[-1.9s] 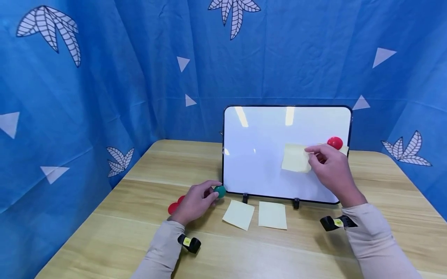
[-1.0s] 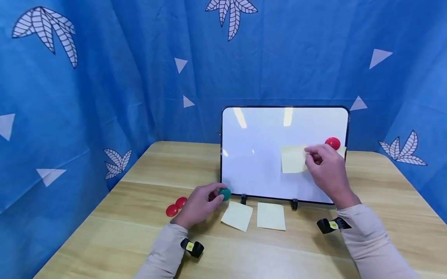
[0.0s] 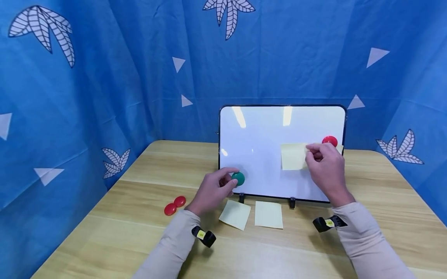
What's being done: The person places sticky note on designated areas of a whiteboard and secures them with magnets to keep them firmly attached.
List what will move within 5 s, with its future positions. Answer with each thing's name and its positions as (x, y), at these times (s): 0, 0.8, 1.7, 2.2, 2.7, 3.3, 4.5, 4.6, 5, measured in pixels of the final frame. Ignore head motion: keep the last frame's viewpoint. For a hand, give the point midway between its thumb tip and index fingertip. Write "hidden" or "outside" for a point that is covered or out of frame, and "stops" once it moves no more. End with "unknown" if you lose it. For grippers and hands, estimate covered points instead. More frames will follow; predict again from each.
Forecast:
green round magnet: (237, 179) (260, 168) (276, 157) (279, 154) (286, 152) (292, 149) (296, 144) stops
left hand: (236, 178) (258, 167) (274, 154) (277, 152) (284, 150) (290, 147) (294, 141) stops

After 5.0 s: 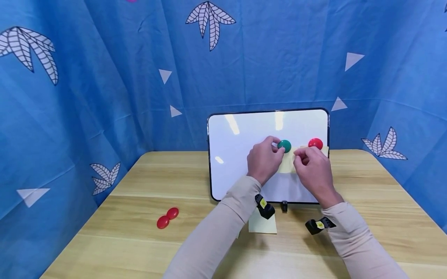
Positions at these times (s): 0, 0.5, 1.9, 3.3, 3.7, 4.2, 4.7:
left hand: (280, 145) (279, 146) (273, 163) (257, 195) (253, 201) (243, 205) (235, 210)
right hand: (294, 156) (293, 156) (297, 154) (285, 163) (279, 176) (273, 192) (269, 204)

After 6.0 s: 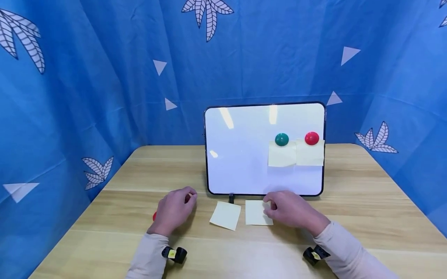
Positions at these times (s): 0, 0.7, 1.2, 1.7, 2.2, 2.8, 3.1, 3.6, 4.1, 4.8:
red round magnet: (169, 207) (169, 207) (169, 207) (170, 207) (171, 206) (171, 207) (173, 203) (177, 201) stops
left hand: (193, 197) (168, 194) (163, 198) (165, 205) (170, 209) (168, 210) (171, 208) (175, 206) stops

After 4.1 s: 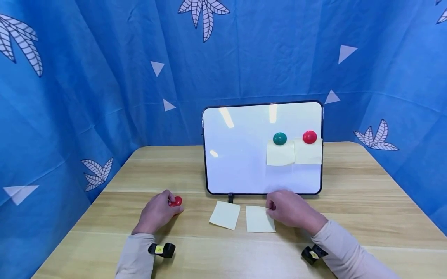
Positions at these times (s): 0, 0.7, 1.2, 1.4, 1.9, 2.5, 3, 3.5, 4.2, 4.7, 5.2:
pale yellow sticky note: (260, 219) (261, 217) (260, 216) (260, 214) (259, 211) (259, 202) (257, 200) (256, 194) (257, 189) (256, 189) (257, 184)
red round magnet: (176, 201) (176, 200) (177, 202) (178, 203) (179, 202) (182, 201) (182, 200) (184, 196) (189, 194) (195, 195) (200, 197)
left hand: (174, 207) (176, 207) (176, 203) (177, 203) (179, 203) (180, 201) (180, 199) (181, 195) (185, 192) (191, 193) (196, 194)
right hand: (266, 213) (267, 209) (266, 207) (266, 206) (265, 202) (265, 195) (263, 193) (264, 189) (266, 185) (266, 184) (266, 180)

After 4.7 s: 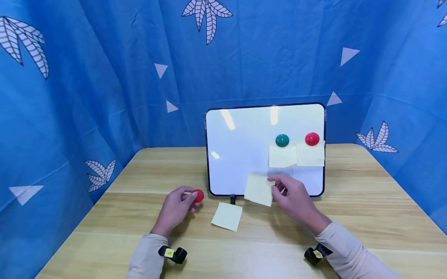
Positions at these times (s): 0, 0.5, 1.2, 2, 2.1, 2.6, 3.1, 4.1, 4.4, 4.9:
pale yellow sticky note: (259, 190) (259, 186) (257, 178) (257, 164) (256, 162) (257, 158) stops
red round magnet: (198, 196) (203, 198) (205, 199) stops
left hand: (193, 194) (199, 195) (202, 197) (204, 196) stops
right hand: (268, 186) (268, 181) (266, 173) (265, 159) (265, 158) (263, 152) stops

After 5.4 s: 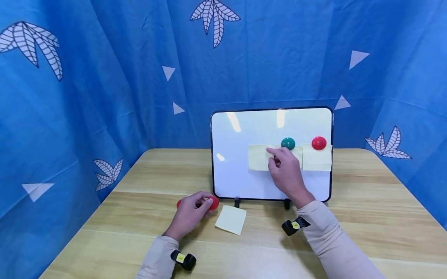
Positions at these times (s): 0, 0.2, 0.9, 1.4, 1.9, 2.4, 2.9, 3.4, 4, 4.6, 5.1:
red round magnet: (212, 202) (212, 203) (213, 203) (216, 201) (222, 194) (231, 184) (240, 177) (247, 168) (252, 158) (255, 153) (258, 149)
left hand: (211, 200) (211, 201) (212, 201) (213, 199) (219, 192) (227, 184) (235, 177) (242, 168) (247, 158) (250, 154) (253, 151)

